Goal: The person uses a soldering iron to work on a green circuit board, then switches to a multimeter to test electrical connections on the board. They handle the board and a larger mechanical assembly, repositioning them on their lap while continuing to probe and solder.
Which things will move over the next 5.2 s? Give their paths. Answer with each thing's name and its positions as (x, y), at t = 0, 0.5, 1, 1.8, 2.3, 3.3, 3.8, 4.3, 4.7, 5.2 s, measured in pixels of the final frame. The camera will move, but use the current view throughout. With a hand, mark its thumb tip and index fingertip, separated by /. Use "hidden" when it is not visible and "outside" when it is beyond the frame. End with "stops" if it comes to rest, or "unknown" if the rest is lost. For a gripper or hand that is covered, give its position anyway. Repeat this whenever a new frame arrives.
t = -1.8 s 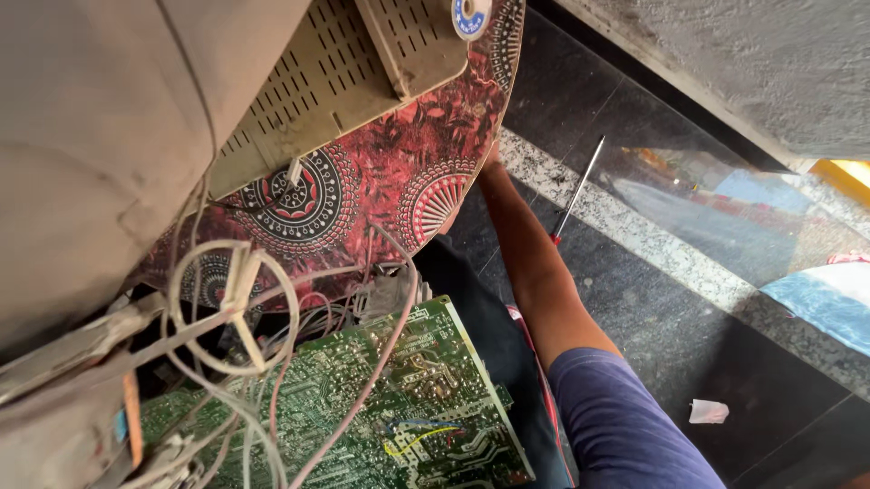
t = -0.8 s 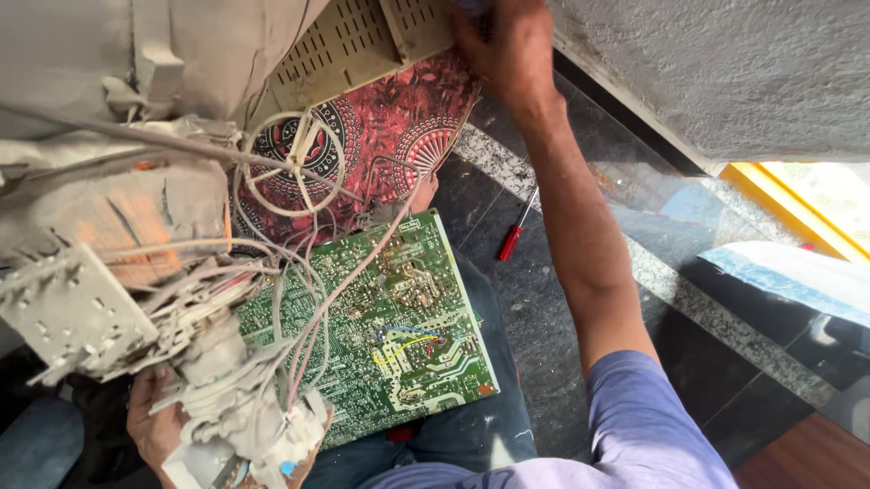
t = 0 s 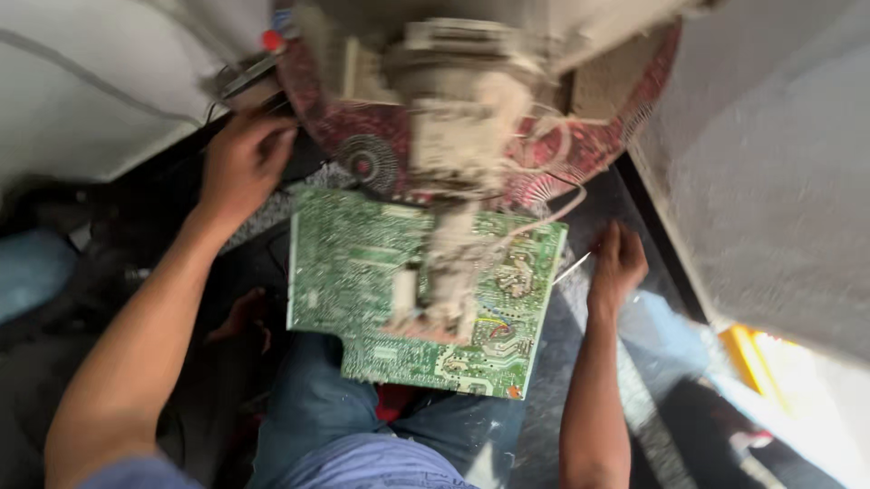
green circuit board: (421, 292) (421, 292) (435, 287) (436, 302) (411, 293) (409, 291) (429, 243) (424, 225) (434, 229) (430, 218)
small blue and white solder spool: hidden hidden hidden (281, 188) (203, 240) hidden hidden hidden hidden hidden
right hand: (613, 219)/(605, 221) (615, 318)/(603, 310) (603, 333)/(592, 327) (583, 321)/(592, 314) (576, 319)/(578, 315) (552, 351)/(555, 331) (550, 290)/(556, 288) (550, 266)/(557, 253) (574, 226)/(588, 209) (580, 212)/(573, 205)

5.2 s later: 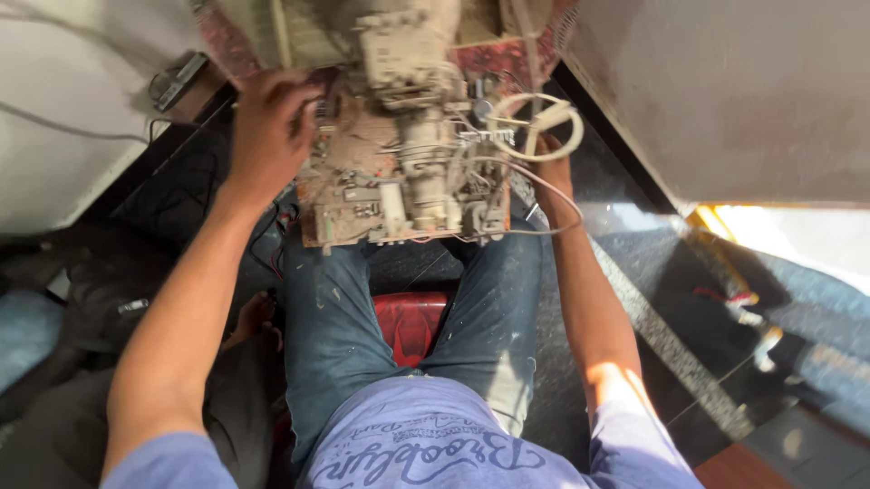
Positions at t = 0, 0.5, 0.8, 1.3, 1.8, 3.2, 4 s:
green circuit board: (394, 166) (398, 172) (410, 178) (426, 173) (425, 172) (397, 200) (394, 195)
left hand: (310, 107)/(313, 92) (428, 65)/(420, 50) (413, 81)/(411, 67) (412, 102)/(418, 86) (428, 96)/(433, 84) (410, 124)/(417, 103) (413, 117)/(422, 87)
right hand: (526, 122)/(519, 120) (514, 175)/(500, 174) (510, 186)/(498, 184) (502, 189)/(494, 188) (501, 188)/(492, 185) (507, 179)/(503, 180) (510, 179)/(500, 180)

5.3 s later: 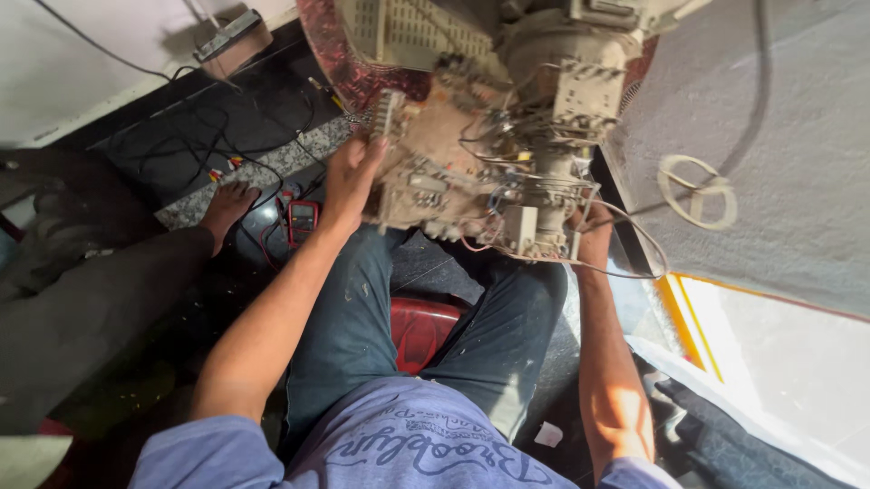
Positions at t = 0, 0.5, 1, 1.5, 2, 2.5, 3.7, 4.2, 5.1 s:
green circuit board: (469, 170) (476, 136) (470, 131) (470, 117) (461, 116) (492, 130) (465, 156) (471, 152) (455, 140)
left hand: (379, 142)/(384, 146) (399, 93)/(388, 123) (390, 93)/(381, 123) (392, 80)/(381, 114) (372, 82)/(377, 79) (361, 97)/(370, 92) (340, 138)/(344, 149) (345, 135)/(345, 152) (374, 113)/(371, 134)
right hand: (565, 200)/(566, 190) (585, 149)/(586, 139) (588, 154)/(580, 143) (592, 153)/(581, 139) (580, 131)/(580, 124) (562, 154)/(566, 151) (561, 187)/(565, 183) (563, 182)/(565, 180) (580, 155)/(586, 154)

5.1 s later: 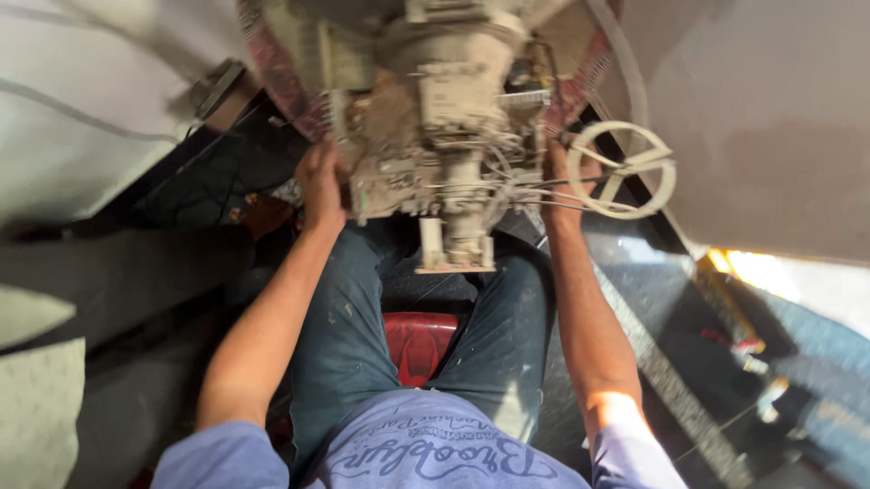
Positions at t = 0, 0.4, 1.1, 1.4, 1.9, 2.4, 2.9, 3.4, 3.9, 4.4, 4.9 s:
green circuit board: (415, 149) (433, 130) (434, 120) (424, 111) (424, 91) (415, 82) stops
black power cord with plug: (555, 82) (555, 82) (555, 82) (555, 82) (555, 82) (423, 202) (435, 184) (355, 175) (281, 170) (217, 242) (211, 276)
left hand: (329, 138)/(331, 158) (340, 119)/(330, 154) (349, 115)/(356, 128) (341, 99)/(347, 120) (329, 75)/(304, 62) (500, 241)/(480, 191) (412, 213)/(411, 208) (310, 193)/(313, 174) (121, 125)/(147, 147) (105, 158)/(125, 165) (78, 180)/(123, 169)
right hand: (554, 141)/(561, 138) (563, 116)/(564, 113) (539, 121)/(539, 113) (532, 122)/(532, 112) (539, 84)/(542, 76) (577, 125)/(564, 123) (697, 82)/(694, 93) (682, 226)/(672, 222) outside (589, 260)/(598, 253) (323, 243)/(336, 246)

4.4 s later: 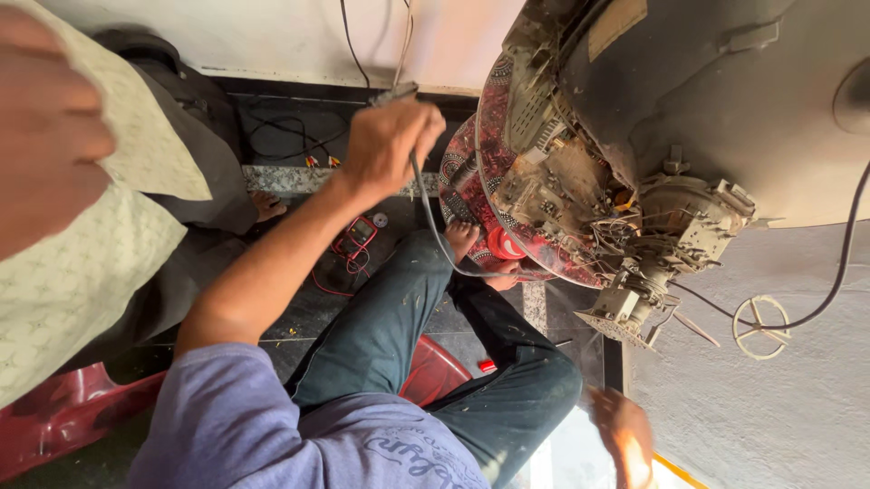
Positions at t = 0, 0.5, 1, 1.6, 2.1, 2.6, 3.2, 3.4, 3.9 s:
black power cord with plug: (428, 211) (385, 225) (397, 268) (411, 214) (419, 196) (420, 161) (431, 160) (425, 162) (435, 170)
left hand: (439, 118)/(432, 126) (393, 110)/(404, 119) (427, 239)/(426, 238) (363, 191)/(366, 172) (418, 148)/(423, 141) (398, 147)/(407, 127) (407, 133)/(410, 114) (406, 139)/(413, 107) (424, 161)/(420, 168)
right hand: (595, 397)/(600, 396) (484, 262)/(480, 269) (401, 170)/(385, 186) (400, 195)/(394, 195) (437, 213)/(431, 195) (440, 185)/(427, 183) (430, 182)/(445, 157) (429, 165)/(432, 158) (438, 156)/(424, 169)

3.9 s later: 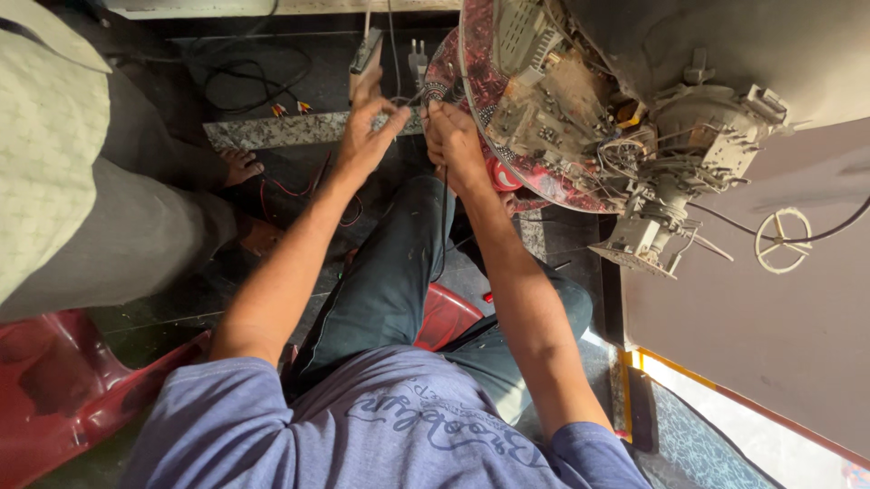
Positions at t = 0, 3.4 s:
black power cord with plug: (427, 103) outside
left hand: (413, 94)/(409, 102) outside
right hand: (427, 86)/(414, 103) (334, 167)/(332, 159)

